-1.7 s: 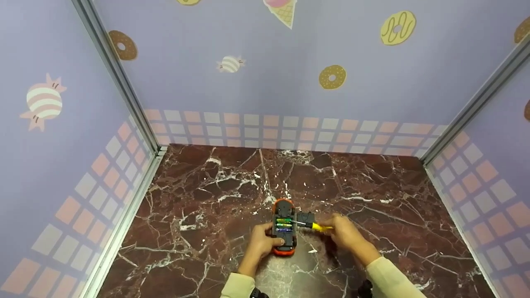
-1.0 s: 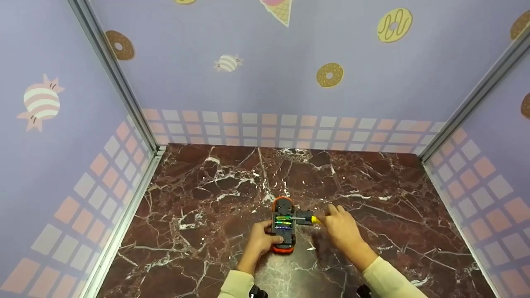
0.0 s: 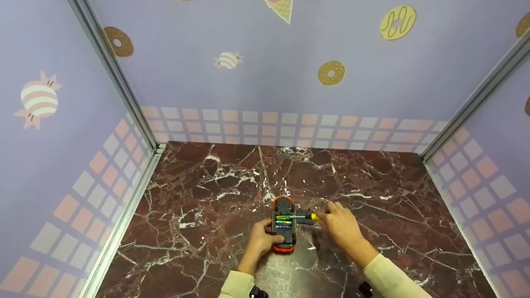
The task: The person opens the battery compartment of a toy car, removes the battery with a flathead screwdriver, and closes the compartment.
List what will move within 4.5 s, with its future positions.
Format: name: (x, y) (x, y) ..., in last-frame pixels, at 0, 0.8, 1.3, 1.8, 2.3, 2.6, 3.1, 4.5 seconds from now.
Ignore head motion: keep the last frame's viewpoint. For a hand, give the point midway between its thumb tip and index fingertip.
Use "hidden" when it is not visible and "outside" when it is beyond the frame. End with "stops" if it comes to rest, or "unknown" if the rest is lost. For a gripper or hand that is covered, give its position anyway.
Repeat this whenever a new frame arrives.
yellow-handled flathead screwdriver: (314, 217) (315, 218) (310, 217) (310, 217) (309, 217) (315, 221) (316, 228) (318, 224)
right hand: (315, 214) (318, 214) (315, 215) (306, 212) (316, 215) (320, 218) (317, 226) (319, 221)

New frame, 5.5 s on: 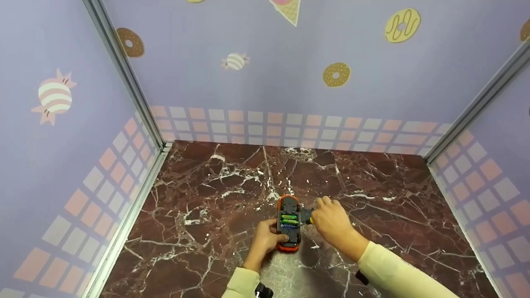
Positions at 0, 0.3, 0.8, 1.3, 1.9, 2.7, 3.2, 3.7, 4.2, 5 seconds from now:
yellow-handled flathead screwdriver: (311, 220) (313, 221) (317, 221) (320, 222) (321, 230) (318, 224) (320, 228) (318, 224) (319, 224) (330, 221)
right hand: (318, 215) (309, 215) (315, 217) (329, 220) (323, 231) (323, 224) (323, 227) (320, 225) (322, 226) (337, 224)

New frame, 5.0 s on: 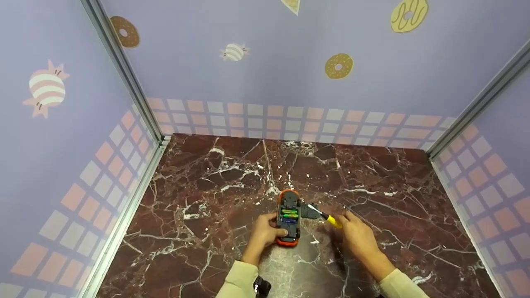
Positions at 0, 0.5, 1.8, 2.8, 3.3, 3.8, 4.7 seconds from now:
yellow-handled flathead screwdriver: (330, 219) (335, 220) (349, 218) (351, 218) (356, 222) stops
right hand: (337, 220) (336, 222) (346, 225) (347, 212) (327, 214) (311, 218) (295, 219)

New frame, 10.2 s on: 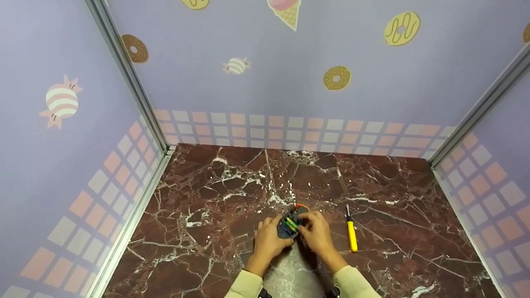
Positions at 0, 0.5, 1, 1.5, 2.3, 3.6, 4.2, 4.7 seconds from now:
green AA battery: (292, 223) (292, 222) (292, 221) (292, 221) (291, 219) (319, 214) (325, 218) (326, 219)
right hand: (296, 218) (294, 216) (291, 211) (290, 212) (288, 211) (319, 211) (323, 213) (326, 216)

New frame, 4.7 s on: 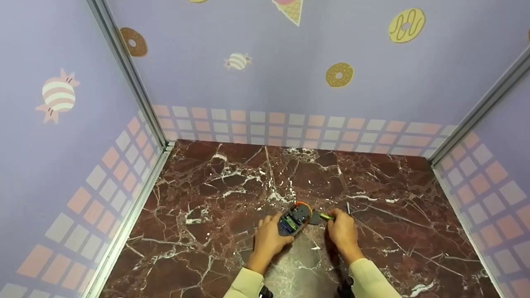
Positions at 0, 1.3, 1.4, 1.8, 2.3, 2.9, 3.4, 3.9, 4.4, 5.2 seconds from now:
right hand: (327, 214) (323, 211) (321, 211) (314, 212) (301, 214) (292, 221) (290, 221) (288, 217) (289, 215) (296, 218)

